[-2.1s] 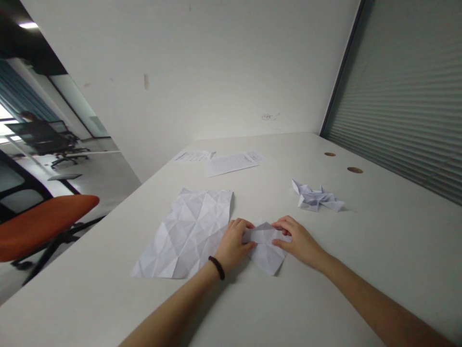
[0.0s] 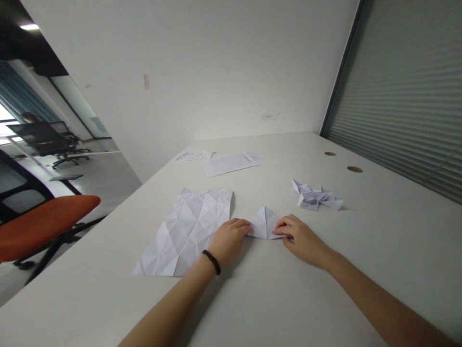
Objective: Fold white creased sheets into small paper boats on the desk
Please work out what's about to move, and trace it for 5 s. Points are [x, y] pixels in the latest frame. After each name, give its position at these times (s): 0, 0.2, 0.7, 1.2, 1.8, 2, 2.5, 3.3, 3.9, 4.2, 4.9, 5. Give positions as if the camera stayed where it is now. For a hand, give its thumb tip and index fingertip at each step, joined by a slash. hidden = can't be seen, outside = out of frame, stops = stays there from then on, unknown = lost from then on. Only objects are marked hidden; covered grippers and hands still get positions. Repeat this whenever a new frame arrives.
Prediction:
white creased paper sheet: [265, 226] [263, 225] [264, 224] [264, 228] [263, 226] [263, 232] [250, 219] [271, 237] [269, 231] [267, 229] [251, 214] [256, 221]
left hand: [243, 236]/[254, 232] [250, 238]/[251, 235] [245, 234]/[255, 222] [258, 246]/[259, 240] [262, 252]/[263, 228] [260, 251]/[263, 226] [244, 215]/[252, 214] [253, 237]/[256, 224] [245, 230]/[253, 230] [266, 257]/[259, 242] [249, 222]/[260, 221] [257, 227]/[265, 226]
right hand: [285, 235]/[272, 235] [279, 235]/[272, 228] [281, 234]/[272, 223] [278, 234]/[279, 240] [280, 231]/[273, 226] [280, 227]/[275, 229] [281, 227]/[279, 202] [281, 239]/[276, 221] [287, 233]/[289, 235] [282, 237]/[288, 244] [281, 225]/[282, 210] [278, 225]/[277, 211]

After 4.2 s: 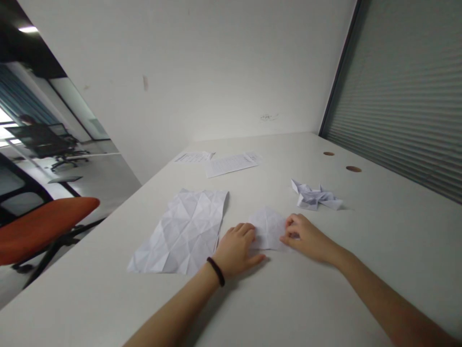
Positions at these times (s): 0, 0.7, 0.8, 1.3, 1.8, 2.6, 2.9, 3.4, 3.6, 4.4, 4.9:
white creased paper sheet: [267, 229] [250, 215] [255, 222] [274, 244] [275, 246] [268, 247] [270, 247] [269, 246] [270, 253] [279, 268] [283, 263]
left hand: [266, 258]/[259, 243] [248, 223]/[260, 221] [256, 228]/[265, 227] [261, 244]/[264, 220] [257, 244]/[263, 231] [247, 236]/[256, 216] [253, 288]/[262, 241] [243, 233]/[246, 239] [230, 209]/[235, 211] [252, 243]/[249, 217] [240, 228]/[249, 208]
right hand: [282, 238]/[288, 245] [280, 226]/[281, 210] [278, 226]/[277, 211] [282, 231]/[272, 214] [286, 225]/[275, 210] [279, 237]/[270, 226] [280, 236]/[272, 227] [288, 216]/[283, 220] [316, 196]/[288, 197] [276, 238]/[273, 219] [276, 229]/[276, 211]

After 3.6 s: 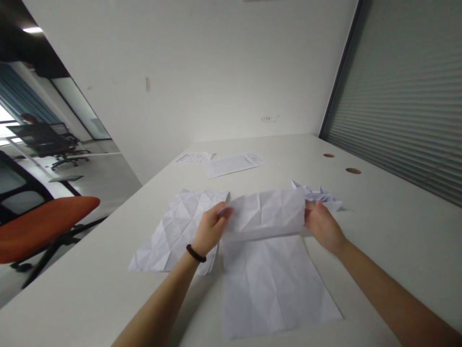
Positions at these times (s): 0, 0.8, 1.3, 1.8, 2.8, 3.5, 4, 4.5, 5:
white creased paper sheet: [269, 253] [278, 268] [281, 263] [246, 253] [188, 236] stops
white folded paper boat: [308, 203] [308, 203] [308, 203] [308, 203] [308, 203] [301, 211] [269, 241] [266, 245] [267, 245]
left hand: [230, 209]/[235, 212] [252, 243]/[248, 218] [239, 229]/[249, 208] unknown
right hand: [314, 197]/[287, 198] [275, 238]/[272, 220] [275, 230]/[276, 212] [275, 229]/[276, 213] [274, 232]/[274, 216] [301, 214]/[297, 210] [279, 240]/[269, 225] [270, 246]/[271, 244] [270, 241]/[269, 245]

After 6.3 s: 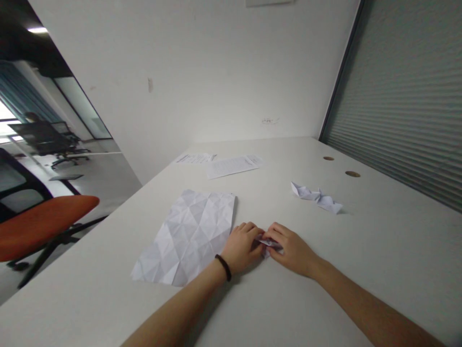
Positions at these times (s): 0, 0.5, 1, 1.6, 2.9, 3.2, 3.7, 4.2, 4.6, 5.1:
white folded paper boat: [267, 245] [268, 236] [269, 236] [271, 248] [269, 234] [269, 234] [269, 233] [269, 229] [266, 233] [265, 235]
left hand: [262, 247]/[265, 240] [256, 239]/[264, 227] [261, 244]/[265, 243] [267, 248]/[268, 249] [255, 241]/[265, 232] [264, 249]/[268, 232] [265, 241]/[262, 236] [255, 230]/[260, 225] [258, 242]/[260, 237] [254, 241]/[259, 230]
right hand: [271, 248]/[264, 243] [278, 236]/[273, 237] [276, 238]/[272, 229] [284, 251]/[275, 253] [278, 234]/[271, 232] [281, 240]/[266, 234] [274, 237]/[265, 221] [280, 229]/[273, 219] [282, 238]/[273, 238] [275, 241]/[269, 229]

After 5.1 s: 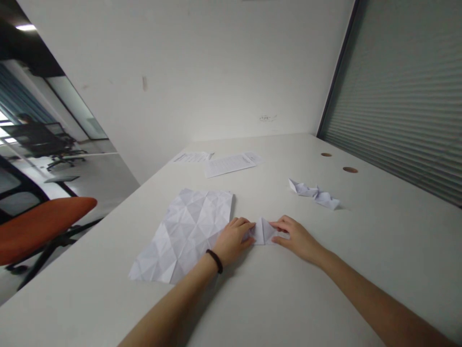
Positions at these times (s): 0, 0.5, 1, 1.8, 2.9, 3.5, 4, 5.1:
white folded paper boat: [263, 232] [265, 234] [269, 245] [256, 216] [264, 240] [267, 239] [266, 238] [270, 228]
left hand: [252, 239]/[257, 227] [259, 238]/[264, 234] [265, 265]/[266, 241] [249, 220]/[259, 229] [250, 233]/[253, 225] [255, 245]/[265, 233] [258, 242]/[261, 239] [249, 234]/[261, 214]
right hand: [273, 238]/[267, 226] [286, 243]/[276, 246] [281, 239]/[270, 223] [274, 223]/[273, 207] [273, 233]/[267, 223] [283, 238]/[273, 237] [278, 240]/[263, 234] [253, 266]/[251, 240]

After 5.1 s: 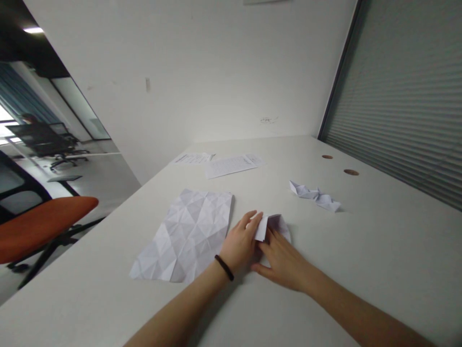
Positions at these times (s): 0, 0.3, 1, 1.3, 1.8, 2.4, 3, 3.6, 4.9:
left hand: [250, 235]/[262, 216] [248, 242]/[263, 219] [257, 245]/[262, 239] [261, 249]/[265, 232] [261, 246]/[262, 240] [268, 262]/[269, 246] [268, 254]/[273, 229] [236, 213]/[228, 196] [261, 253]/[262, 238]
right hand: [253, 268]/[252, 242] [257, 260]/[250, 233] [267, 256]/[263, 263] [274, 238]/[270, 225] [277, 250]/[273, 238] [278, 250]/[277, 257] [286, 220]/[281, 216] [283, 228]/[277, 217] [287, 226]/[281, 216]

